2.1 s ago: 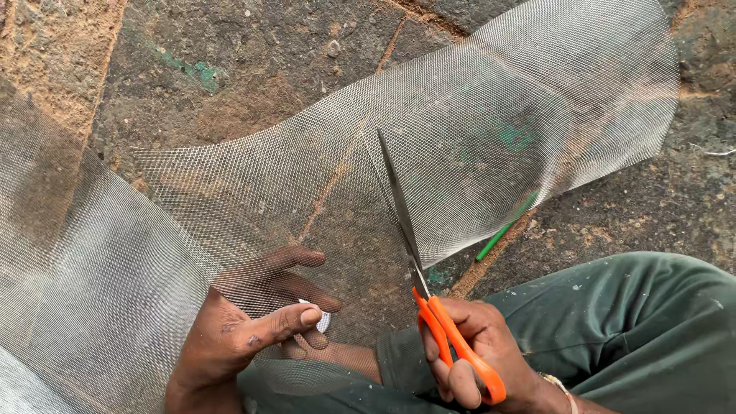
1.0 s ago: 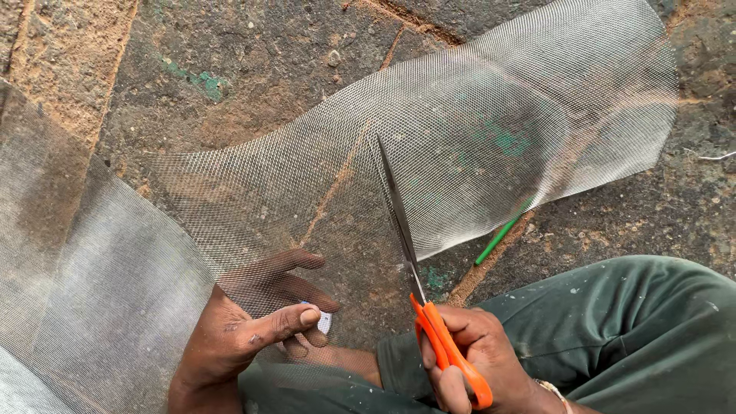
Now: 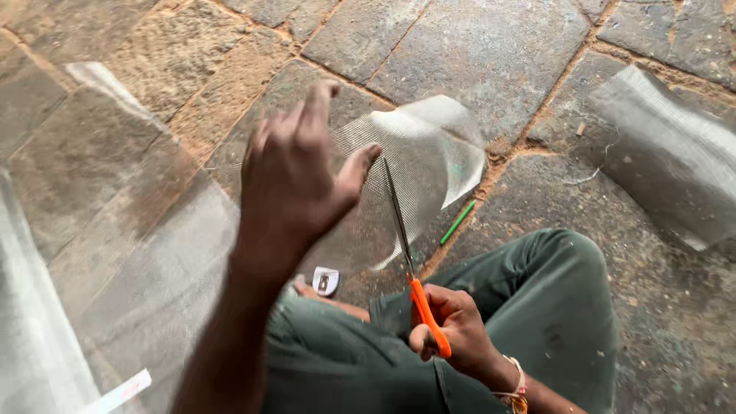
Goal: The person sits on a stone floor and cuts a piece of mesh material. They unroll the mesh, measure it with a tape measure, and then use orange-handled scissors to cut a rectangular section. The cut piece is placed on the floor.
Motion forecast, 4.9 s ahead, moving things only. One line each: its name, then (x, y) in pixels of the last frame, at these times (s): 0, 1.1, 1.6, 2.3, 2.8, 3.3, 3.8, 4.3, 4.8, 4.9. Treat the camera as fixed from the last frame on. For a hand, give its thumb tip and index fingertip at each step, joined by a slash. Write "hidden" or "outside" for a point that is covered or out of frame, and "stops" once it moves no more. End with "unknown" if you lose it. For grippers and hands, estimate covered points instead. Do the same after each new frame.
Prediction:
orange-handled scissors: (413, 271) (432, 377) (432, 371) (433, 373) (428, 375) (422, 371) (419, 370) (421, 370) (428, 367) (427, 367)
long wire mesh piece: (428, 161) (503, 244) (540, 248) (539, 241) (538, 243) (545, 247) (539, 246) (528, 246) (541, 247) (540, 246)
small wire mesh piece: (357, 201) (341, 362) (351, 366) (347, 366) (344, 367) (342, 366) (342, 366) (340, 374) (344, 380) (343, 380)
left hand: (369, 153)/(329, 100) (379, 311)/(391, 188) (393, 326)/(413, 197) (399, 325)/(418, 196) (399, 327)/(415, 200) (397, 330)/(413, 203) (395, 329)/(415, 204) (397, 340)/(422, 211) (408, 351)/(429, 218) (409, 348)/(430, 215)
right hand: (407, 337)/(422, 325) outside/(416, 412) outside/(411, 408) outside outside outside outside outside outside outside

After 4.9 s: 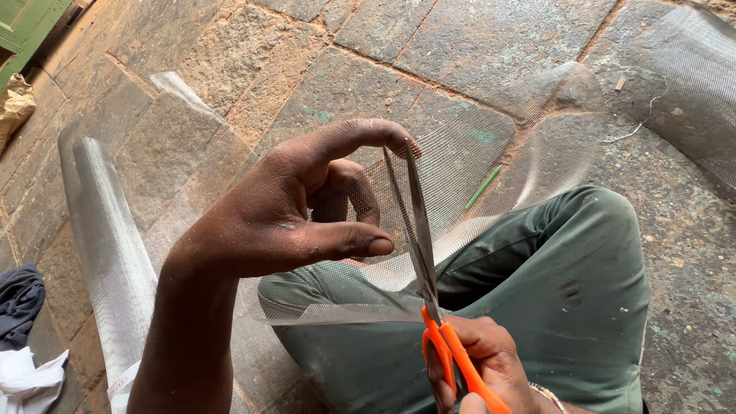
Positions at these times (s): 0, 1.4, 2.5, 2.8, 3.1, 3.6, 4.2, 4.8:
orange-handled scissors: (431, 301) (429, 299) (422, 305) (423, 314) (426, 315) (419, 309) (413, 313) (413, 311)
long wire mesh piece: (500, 161) (504, 158) (493, 165) (497, 163) (479, 180) (496, 165) stops
left hand: (387, 250)/(408, 145) (387, 242)/(410, 138) (368, 260)/(375, 102) (359, 251)/(369, 102) (353, 253)/(370, 108) (377, 275)/(380, 122) (374, 283)/(377, 129) (378, 284)/(380, 130)
right hand: (474, 394)/(435, 371) (482, 389)/(414, 339) (450, 368)/(442, 374) (473, 366)/(442, 381) (474, 361)/(450, 383) (503, 397)/(418, 369) (475, 413)/(404, 349) (482, 406)/(402, 340)

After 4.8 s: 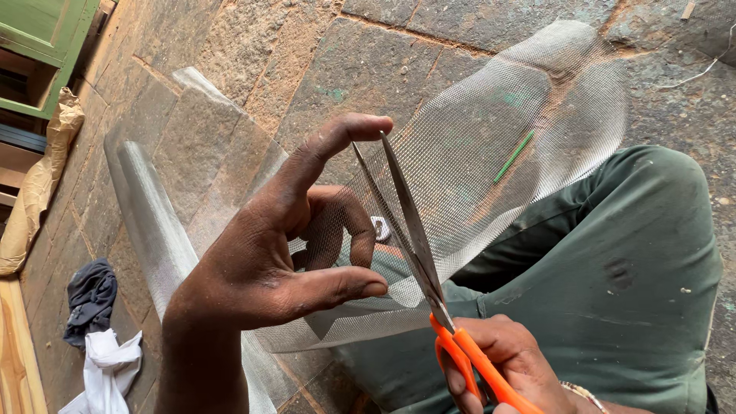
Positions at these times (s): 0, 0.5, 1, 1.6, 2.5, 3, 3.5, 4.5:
orange-handled scissors: (436, 300) (435, 303) (442, 293) (441, 293) (445, 292) (454, 305) (454, 291) (451, 288)
long wire mesh piece: (512, 149) (513, 147) (516, 146) (514, 141) (510, 140) (513, 147) (513, 140) (523, 137)
small wire mesh piece: (343, 293) (335, 294) (335, 283) (351, 271) (348, 301) (342, 317) stops
left hand: (383, 291)/(375, 123) (376, 288)/(367, 120) (383, 270)/(360, 182) (394, 266)/(375, 227) (398, 272)/(395, 255) (394, 287)/(397, 264) (406, 277)/(406, 267) (414, 280)/(411, 267)
right hand: (509, 401)/(427, 328) (494, 398)/(431, 335) (519, 401)/(442, 347) (509, 404)/(460, 365) (535, 395)/(470, 359) (543, 395)/(486, 365) (531, 399)/(462, 354) (485, 370)/(445, 325)

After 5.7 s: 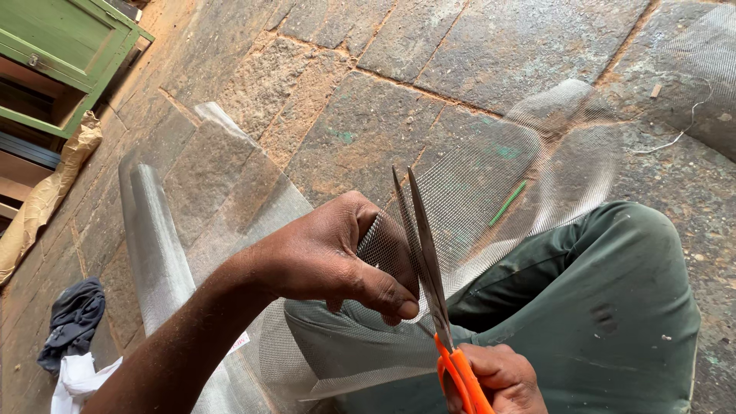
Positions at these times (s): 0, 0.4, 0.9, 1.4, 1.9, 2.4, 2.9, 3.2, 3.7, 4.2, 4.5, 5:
orange-handled scissors: (440, 319) (441, 318) (443, 312) (440, 313) (441, 315) (438, 316) (436, 317) (437, 310) (565, 287) outside (727, 351) (721, 353)
long wire mesh piece: (517, 184) (518, 185) (527, 186) (522, 188) (525, 190) (523, 189) (517, 191) (492, 198) (412, 230) (412, 230) (408, 229) (414, 207)
small wire mesh piece: (345, 336) (345, 332) (353, 334) (348, 338) (352, 339) (350, 339) (354, 340) (349, 336) (311, 321) (352, 343) stops
left hand: (408, 309)/(412, 298) (406, 308)/(408, 296) (411, 323)/(408, 307) (412, 333)/(408, 318) (410, 334)/(411, 319) (408, 334)/(411, 318) (407, 336)/(414, 316) (401, 332)/(406, 311) (321, 293)/(323, 266) (348, 246)/(328, 247) (361, 246)/(345, 263) (369, 202)/(364, 184)
right hand: (473, 401)/(444, 373) (470, 396)/(445, 374) (467, 383)/(442, 356) (462, 388)/(441, 370) (477, 390)/(445, 371) (483, 392)/(447, 373) (482, 391)/(448, 368) (460, 387)/(456, 370) (560, 359)/(589, 333) outside outside outside

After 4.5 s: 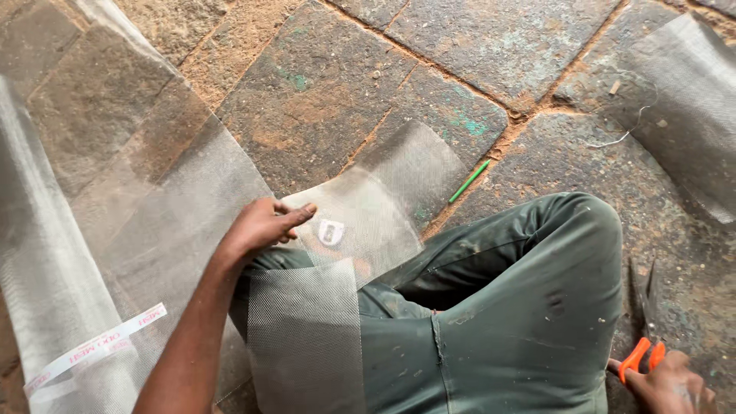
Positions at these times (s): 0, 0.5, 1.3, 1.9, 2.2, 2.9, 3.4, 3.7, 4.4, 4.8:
long wire mesh piece: (374, 201) (385, 178) (369, 126) (370, 121) stops
blue and white tape measure: (330, 232) (330, 232) (330, 232) (350, 231) (376, 206) (287, 163) (279, 169) (287, 165) (294, 172) (294, 171)
left hand: (311, 212)/(290, 229) (326, 164)/(322, 142) (342, 181)/(323, 172) (368, 223)/(363, 210) (391, 184)/(399, 187) (310, 165)/(307, 168) (297, 176)/(293, 181) (308, 172)/(305, 170) stops

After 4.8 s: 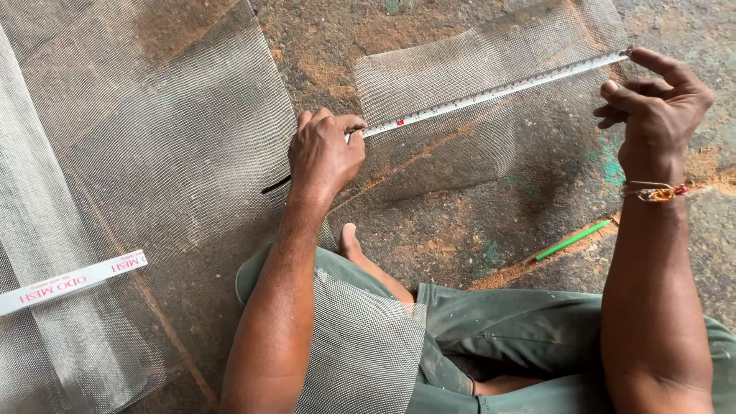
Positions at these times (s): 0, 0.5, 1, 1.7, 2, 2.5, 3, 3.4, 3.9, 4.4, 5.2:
long wire mesh piece: (485, 101) (524, 91) outside hidden hidden hidden hidden outside stops
small wire mesh piece: (362, 347) (362, 347) (362, 347) (362, 347) (362, 347) (350, 312) (404, 305) (488, 187) (487, 176) (514, 155) (490, 179)
blue and white tape measure: (345, 138) (329, 113) (335, 101) (337, 285) (447, 385) (555, 301) (488, 260) stops
left hand: (356, 136)/(353, 128) (340, 89)/(340, 79) (345, 80)/(344, 71) (333, 236)/(306, 161) (421, 384)/(379, 324) (304, 348)/(283, 319) (369, 334)/(363, 317) (453, 149)/(417, 115) (450, 171)/(434, 152) (449, 157)/(453, 151) (428, 127)/(422, 107)
right hand: (610, 80)/(634, 51) (653, 82)/(657, 62) outside (711, 398)/(713, 381) (475, 336)/(434, 320) (534, 281)/(540, 256) (492, 245)/(503, 210) (550, 216)/(551, 211) (565, 212)/(573, 210) (564, 222)/(580, 193) (557, 231)/(560, 205)

